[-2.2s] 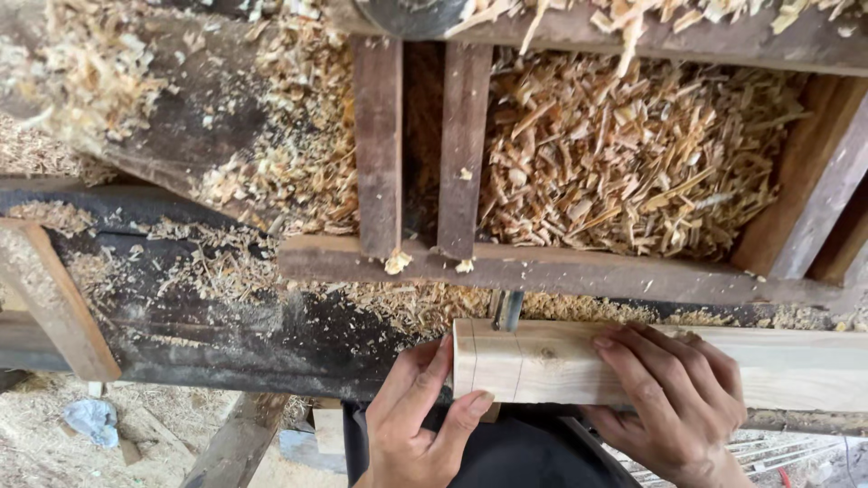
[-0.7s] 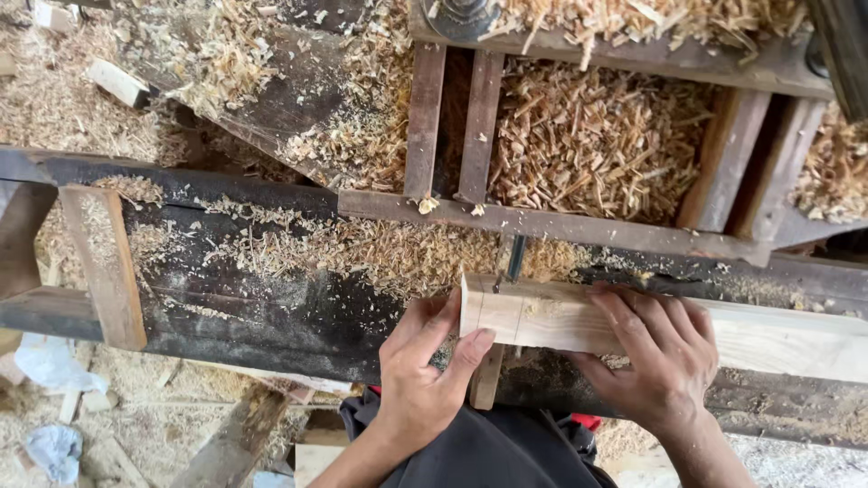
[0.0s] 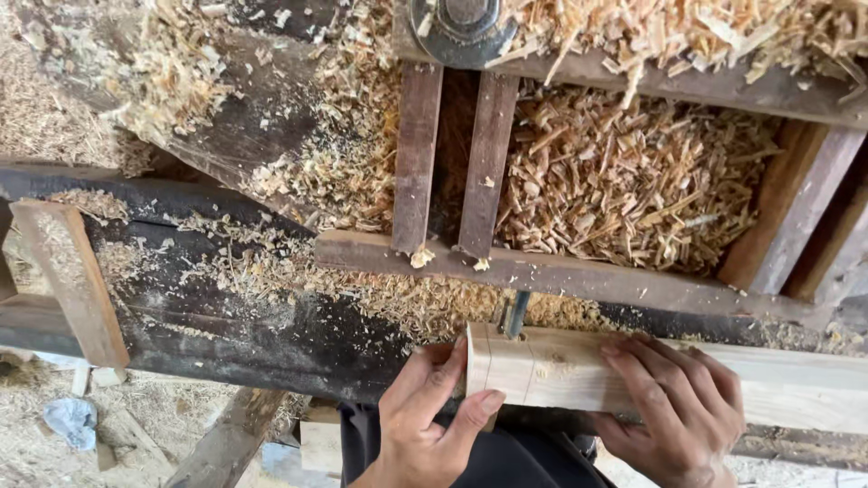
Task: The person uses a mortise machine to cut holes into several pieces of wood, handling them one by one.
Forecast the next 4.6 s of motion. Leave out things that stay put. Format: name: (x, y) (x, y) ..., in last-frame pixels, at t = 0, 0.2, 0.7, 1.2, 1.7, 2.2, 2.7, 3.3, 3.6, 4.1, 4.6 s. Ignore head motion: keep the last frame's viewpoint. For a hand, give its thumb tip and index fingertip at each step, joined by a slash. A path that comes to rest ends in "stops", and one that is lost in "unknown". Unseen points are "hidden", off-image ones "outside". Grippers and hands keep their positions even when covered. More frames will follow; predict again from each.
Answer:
pale squared wooden beam: (685, 377) (688, 374) (692, 364) (691, 404) (690, 380) (699, 369) (694, 407) (687, 380) (688, 373) (694, 366) (702, 417)
left hand: (494, 392)/(466, 341) (498, 390)/(469, 336) (503, 371)/(475, 315) (510, 410)/(480, 349) (511, 398)/(482, 345) (519, 383)/(490, 333) (524, 420)/(496, 364) (524, 409)/(493, 360) (528, 405)/(496, 360) (534, 391)/(499, 345) (530, 431)/(506, 387)
right hand: (590, 388)/(616, 346) (597, 384)/(618, 343) (596, 366)/(626, 327) (616, 408)/(624, 363) (599, 392)/(629, 351) (608, 374)/(637, 337) (616, 406)/(638, 364) (611, 395)/(638, 353) (624, 390)/(645, 346) (626, 378)/(651, 332) (625, 395)/(646, 362)

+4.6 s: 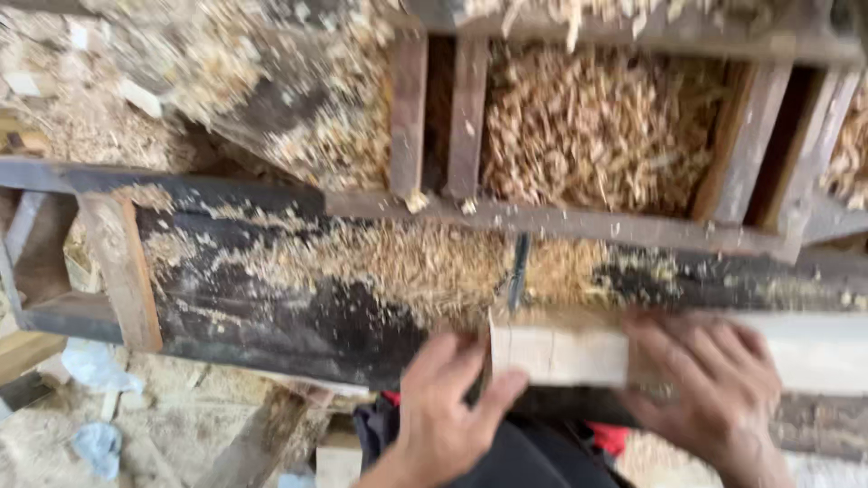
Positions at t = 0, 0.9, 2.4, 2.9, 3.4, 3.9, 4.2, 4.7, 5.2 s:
pale squared wooden beam: (692, 352) (673, 313) (696, 380) (679, 368) (684, 375) (708, 374) (692, 368) (699, 374) (699, 375)
left hand: (525, 370)/(502, 333) (529, 348)/(494, 311) (506, 356)/(493, 314) (492, 357)/(477, 319) (491, 346)/(473, 307) (527, 365)/(503, 327) (514, 348)/(496, 303) (513, 345)/(494, 302) (512, 361)/(504, 335)
right hand: (623, 352)/(639, 313) (627, 349)/(646, 298) (601, 379)/(632, 336) (589, 374)/(621, 329) (583, 369)/(619, 319) (616, 377)/(646, 328) (603, 367)/(635, 325) (601, 368)/(640, 323) (598, 377)/(632, 324)

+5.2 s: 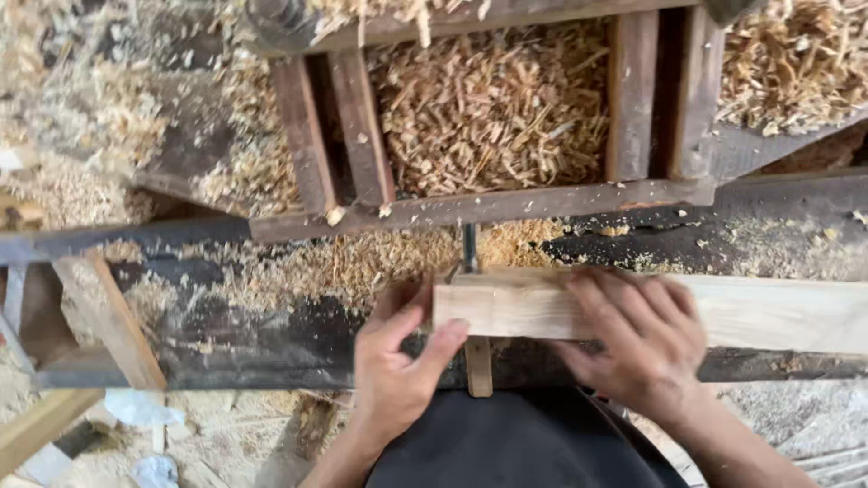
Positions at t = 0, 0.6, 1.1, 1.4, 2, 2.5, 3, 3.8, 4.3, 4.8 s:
pale squared wooden beam: (644, 308) (645, 285) (635, 289) (677, 356) (675, 437) (340, 437) (355, 399) (286, 362) (282, 332) (267, 328)
left hand: (467, 329)/(460, 305) (478, 330)/(467, 298) (437, 328)/(427, 298) (457, 382)/(434, 323) outside/(447, 468) outside (422, 462)/(437, 439) (332, 393)/(334, 328) (362, 339)/(369, 293) (356, 332)/(368, 290)
right hand: (558, 329)/(575, 271) (564, 303)/(583, 254) (543, 306)/(554, 257) (544, 383)/(561, 335) (622, 434)/(603, 390) outside/(542, 436) (473, 439)/(465, 363) (489, 373)/(507, 340) (476, 357)/(499, 319) (476, 359)/(501, 320)

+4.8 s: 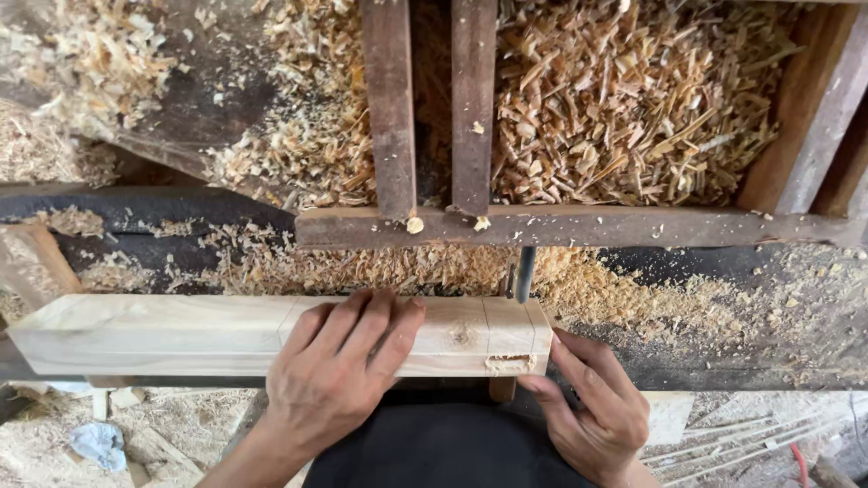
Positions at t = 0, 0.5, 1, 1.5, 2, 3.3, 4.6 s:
pale squared wooden beam: (287, 335) (278, 325) (279, 320) (281, 316) (286, 335) (304, 307) (321, 323)
left hand: (395, 343)/(413, 297) (393, 324)/(399, 286) (398, 314)/(402, 279) (390, 303)/(396, 268) (406, 338)/(405, 286) (405, 292)/(408, 262) (415, 312)/(421, 281)
right hand: (522, 374)/(553, 335) (520, 367)/(549, 330) (521, 361)/(552, 323) (524, 348)/(553, 309) (524, 361)/(547, 333) (539, 340)/(570, 306) (542, 363)/(570, 324)

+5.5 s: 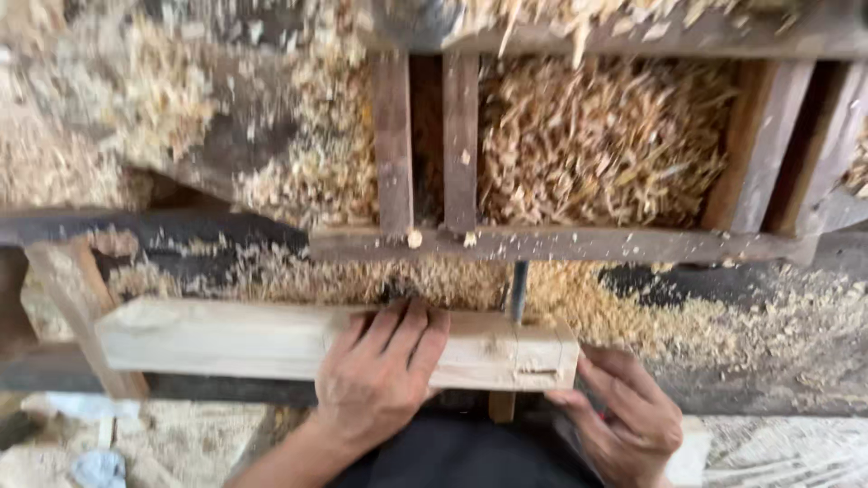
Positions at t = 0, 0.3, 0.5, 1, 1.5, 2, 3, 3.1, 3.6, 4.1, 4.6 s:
pale squared wooden beam: (336, 343) (335, 338) (334, 336) (335, 340) (336, 335) (341, 335) (336, 344) (334, 339) (321, 342) (314, 330) (303, 339)
left hand: (434, 348)/(440, 302) (428, 338)/(434, 301) (425, 333)/(431, 297) (429, 338)/(435, 300) (428, 333)/(434, 297) (429, 331)/(435, 295) (439, 347)/(435, 299) (425, 341)/(431, 294) (416, 332)/(419, 296) (425, 347)/(414, 295) (426, 356)/(405, 302)
right hand: (553, 385)/(578, 352) (547, 386)/(572, 352) (548, 378)/(570, 342) (553, 386)/(579, 349) (550, 380)/(575, 345) (549, 379)/(574, 343) (545, 384)/(571, 322) (548, 372)/(576, 324) (540, 376)/(566, 323) (533, 363)/(560, 317) (520, 384)/(544, 331)

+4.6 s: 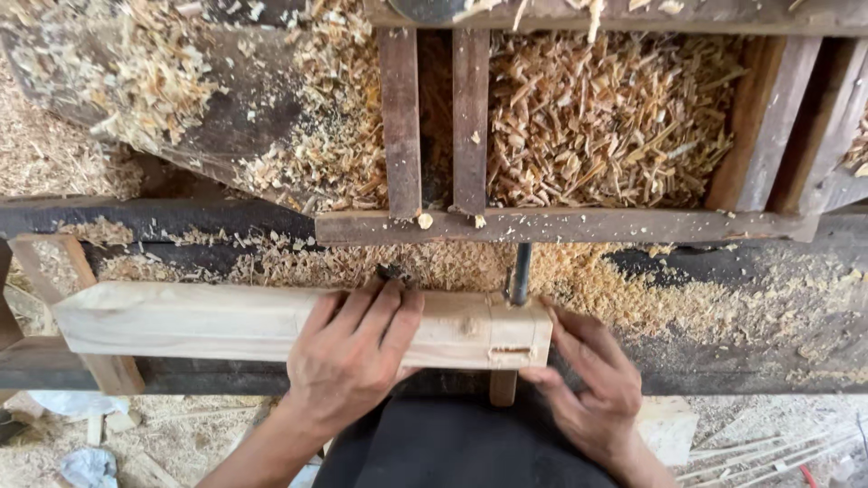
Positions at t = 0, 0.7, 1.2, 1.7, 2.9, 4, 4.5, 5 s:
pale squared wooden beam: (305, 324) (315, 309) (326, 307) (343, 319) (467, 361) (486, 329) (486, 324) (490, 309)
left hand: (428, 339)/(407, 285) (419, 334)/(421, 271) (429, 292)/(429, 258) (441, 321)/(439, 272) (395, 373)/(359, 315) (419, 333)/(396, 289) (414, 329)/(394, 285) (419, 322)/(391, 268)
right hand: (521, 364)/(544, 312) (535, 338)/(564, 291) (550, 333)/(572, 294) (556, 352)/(581, 309) (631, 410)/(658, 361) (572, 352)/(602, 315) (585, 346)/(606, 310) (588, 326)/(611, 281)

